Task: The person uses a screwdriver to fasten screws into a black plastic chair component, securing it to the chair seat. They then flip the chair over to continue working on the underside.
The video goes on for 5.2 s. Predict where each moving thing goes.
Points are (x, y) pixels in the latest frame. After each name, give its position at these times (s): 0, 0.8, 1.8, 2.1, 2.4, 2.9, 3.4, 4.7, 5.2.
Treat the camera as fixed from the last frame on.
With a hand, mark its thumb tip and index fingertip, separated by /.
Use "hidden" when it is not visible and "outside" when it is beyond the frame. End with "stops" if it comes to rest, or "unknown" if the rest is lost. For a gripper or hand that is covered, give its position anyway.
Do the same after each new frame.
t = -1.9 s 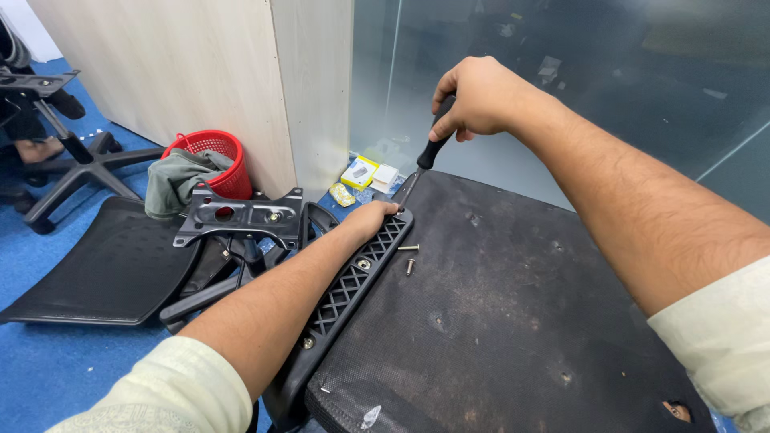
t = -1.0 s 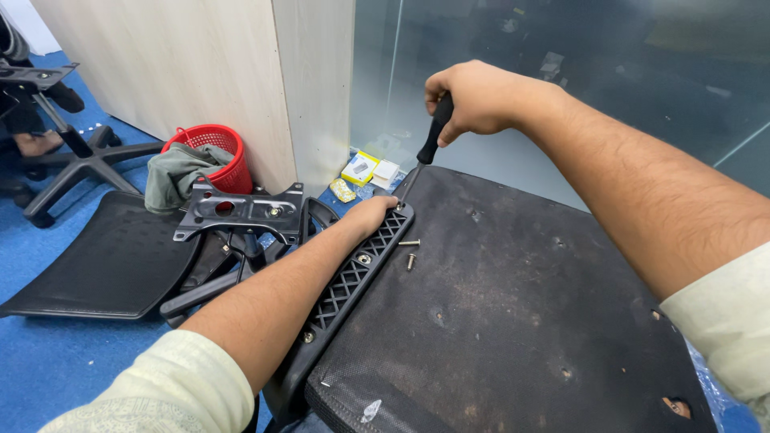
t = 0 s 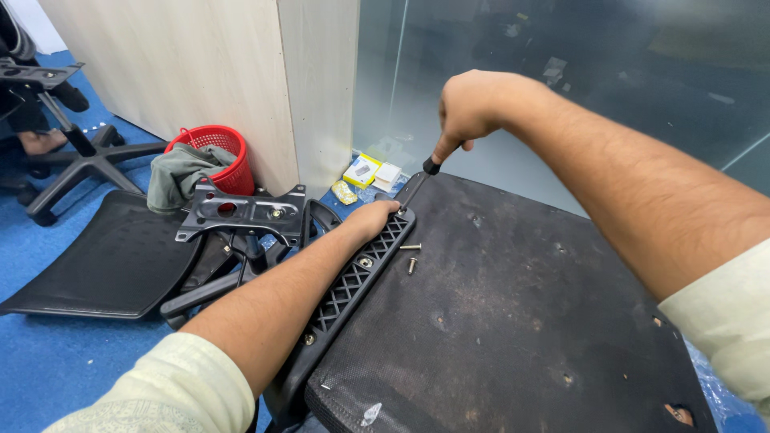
right hand: (442, 163)/(462, 144) (440, 147)/(436, 125) (439, 145)/(441, 127) (444, 150)/(464, 130) (460, 143)/(457, 120) (433, 144)/(449, 128) (469, 152)/(465, 129) (448, 145)/(435, 120) (437, 153)/(446, 137)

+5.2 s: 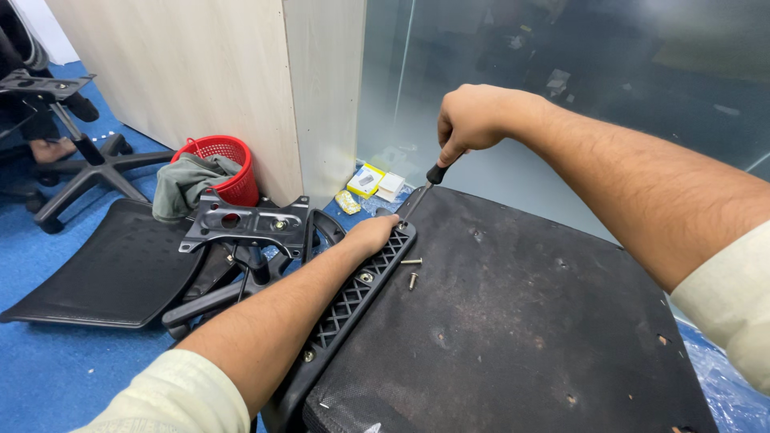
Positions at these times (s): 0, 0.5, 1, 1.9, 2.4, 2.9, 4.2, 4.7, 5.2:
black-handled screwdriver: (437, 172) (443, 173) (434, 167) (454, 183) (499, 231) (507, 271) (517, 283) stops
short silver screw: (413, 280) (413, 280) (413, 280) (413, 280) (413, 280) (413, 280) (400, 271) (370, 263) (366, 266)
left hand: (396, 216)/(388, 230) (395, 215)/(391, 226) (400, 213)/(393, 225) (398, 218)/(391, 227) (400, 231)/(405, 247) (371, 259)/(380, 273) (361, 266)/(368, 283) (352, 257)/(361, 281) (355, 255)/(362, 252)
right hand: (441, 169)/(450, 153) (467, 183)/(458, 150) (448, 175)/(447, 155) (461, 201)/(477, 179) (499, 234)/(512, 237) (488, 272)/(512, 259) (403, 269)/(407, 266) (377, 265)/(369, 255) (367, 269)/(366, 258)

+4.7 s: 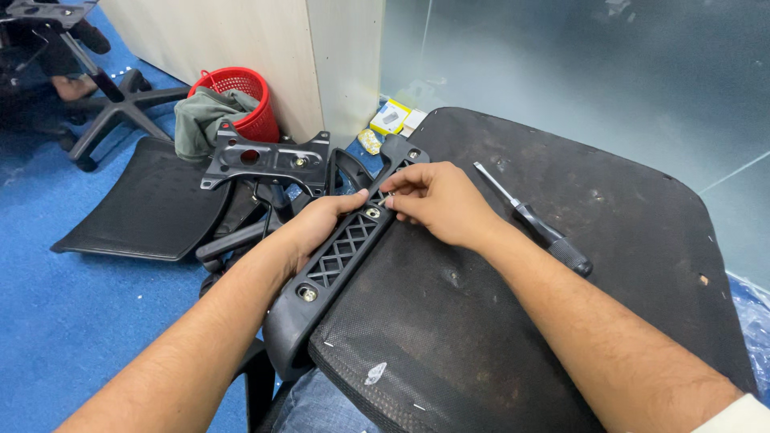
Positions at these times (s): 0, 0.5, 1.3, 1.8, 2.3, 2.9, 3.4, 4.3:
black-handled screwdriver: (534, 221) (534, 221) (534, 221) (534, 221) (534, 221) (532, 218) (540, 192) (462, 125)
left hand: (365, 196)/(374, 221) (368, 193)/(376, 190) (383, 210)/(374, 206) (384, 210)/(381, 204) (386, 212)/(372, 190) (380, 209)/(382, 222) (378, 206)/(382, 221) (366, 198)/(379, 217)
right hand: (391, 203)/(382, 192) (380, 207)/(379, 195) (386, 211)/(388, 203) (389, 207)/(388, 206) (389, 210)/(388, 205) (523, 242)/(553, 215) (567, 222)/(584, 199) (509, 51)/(501, 54)

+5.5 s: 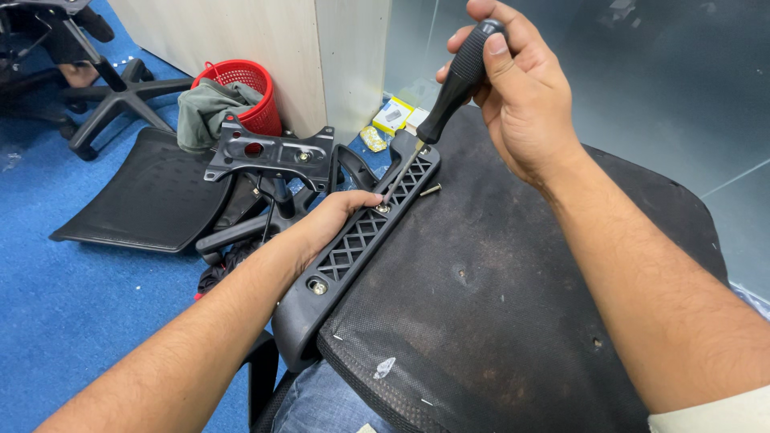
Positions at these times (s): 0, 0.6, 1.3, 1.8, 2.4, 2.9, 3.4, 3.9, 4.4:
black-handled screwdriver: (440, 114) (415, 113) (415, 112) (416, 110) (417, 116) (407, 112) (401, 111) (409, 113) (419, 117)
left hand: (378, 199)/(388, 220) (373, 202)/(386, 220) (376, 200)/(385, 217) (378, 202)/(386, 220) (366, 183)/(377, 203) (395, 177)/(399, 170) (389, 172)/(402, 169) stops
right hand: (496, 35)/(470, 8) (449, 29)/outside (438, 32)/(417, 2) (441, 31)/(420, 1) (406, 55)/(427, 30) (395, 39)/(382, 10) (386, 57)/(388, 24) (397, 56)/(397, 32) (419, 61)/(431, 15)

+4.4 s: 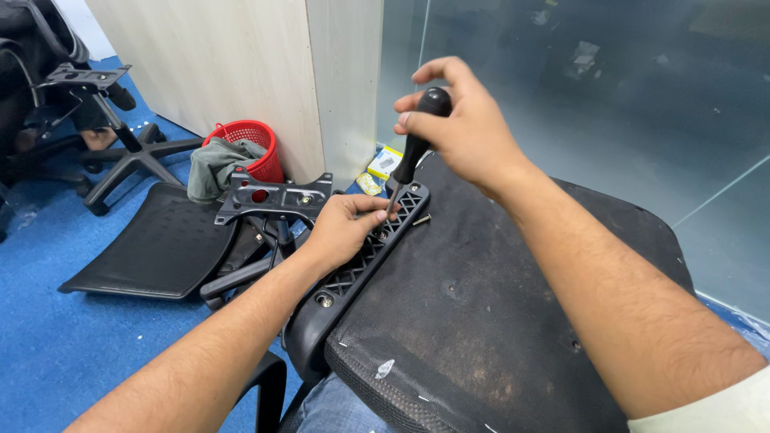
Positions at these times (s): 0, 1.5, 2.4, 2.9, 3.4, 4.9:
black-handled screwdriver: (408, 161) (500, 227) (511, 198) (529, 225) (515, 222) (475, 179)
short silver screw: (384, 235) hidden hidden (455, 228) stops
long silver screw: (421, 220) (421, 220) (433, 222) (439, 223) hidden (385, 238)
left hand: (386, 214)/(397, 208) (382, 230)/(375, 224) (411, 217)/(400, 217) (439, 228)/(430, 222) (439, 214)/(426, 213) (374, 234)/(385, 222)
right hand: (407, 117)/(416, 82) (529, 186)/(524, 188) (552, 155)/(553, 160) (569, 193)/(563, 199) (559, 207)/(544, 213) (518, 140)/(518, 142)

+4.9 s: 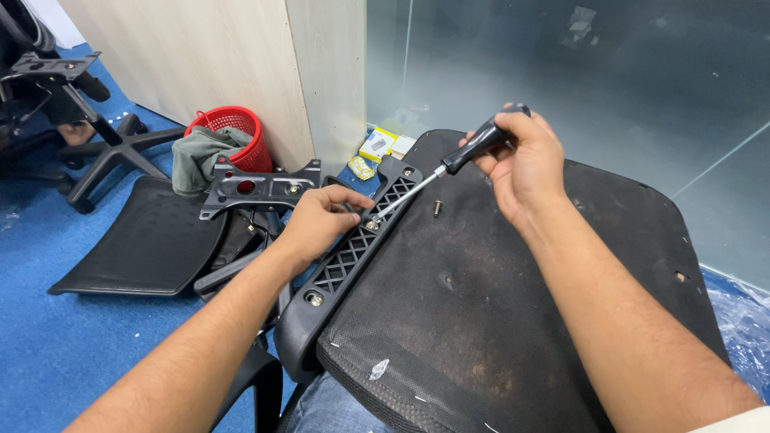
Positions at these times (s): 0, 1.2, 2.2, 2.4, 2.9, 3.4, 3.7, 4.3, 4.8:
black-handled screwdriver: (461, 156) (435, 140) (389, 145) (387, 149) (395, 145) (399, 142) (399, 142) (393, 143) (401, 147)
long silver screw: (372, 223) (375, 223) (367, 222) (372, 224) (370, 222) (372, 221) (371, 222) (374, 223) (389, 225)
left hand: (359, 219)/(370, 206) (372, 217)/(379, 230) (379, 194)/(382, 184) (385, 193)/(386, 186) (385, 189)/(393, 182) (384, 187)/(389, 179) (387, 188)/(390, 179) (383, 190)/(392, 186) (385, 217)/(388, 198)
right hand: (504, 113)/(504, 115) (458, 89)/(470, 65) (376, 103)/(391, 76) (366, 101)/(397, 80) (380, 96)/(412, 82) (390, 85)/(416, 70) (386, 86)/(413, 72) (390, 97)/(391, 58) (386, 104)/(420, 82)

